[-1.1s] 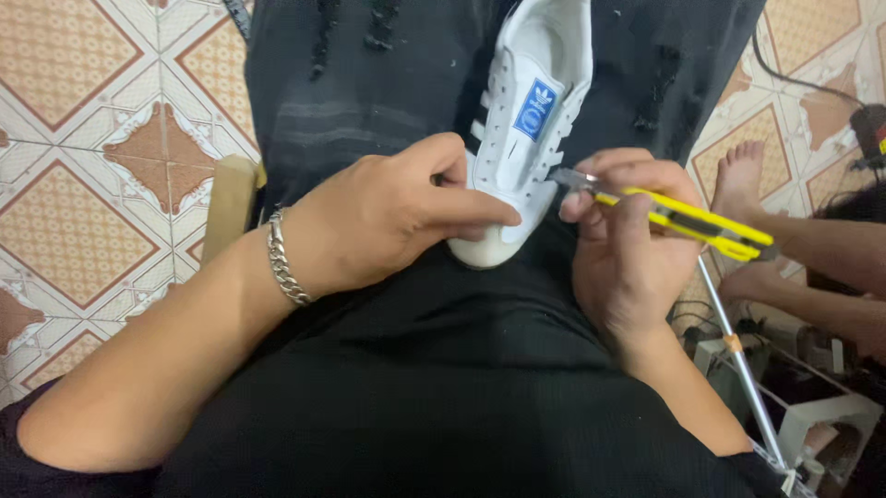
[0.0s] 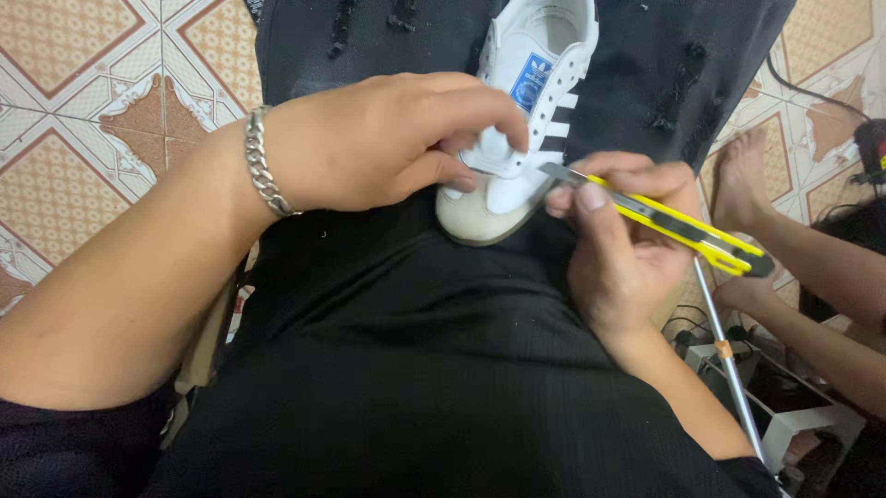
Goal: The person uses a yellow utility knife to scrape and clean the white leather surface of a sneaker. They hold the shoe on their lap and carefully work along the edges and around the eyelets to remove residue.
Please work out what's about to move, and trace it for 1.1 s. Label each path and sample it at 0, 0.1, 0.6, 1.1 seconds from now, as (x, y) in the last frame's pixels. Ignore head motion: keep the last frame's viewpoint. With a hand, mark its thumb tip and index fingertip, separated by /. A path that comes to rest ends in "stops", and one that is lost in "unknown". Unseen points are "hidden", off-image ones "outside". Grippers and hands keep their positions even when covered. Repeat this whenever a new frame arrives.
yellow utility knife: (662, 219) (685, 230) (692, 242) (675, 217)
white sneaker with black stripes: (521, 111) (533, 112) (550, 121) (546, 122)
left hand: (465, 180)/(513, 155) (475, 183)/(524, 134) (489, 176)/(517, 198) (518, 198)/(525, 199)
right hand: (588, 188)/(621, 191) (627, 191)/(659, 199) (614, 209)/(656, 218) (574, 199)/(619, 203)

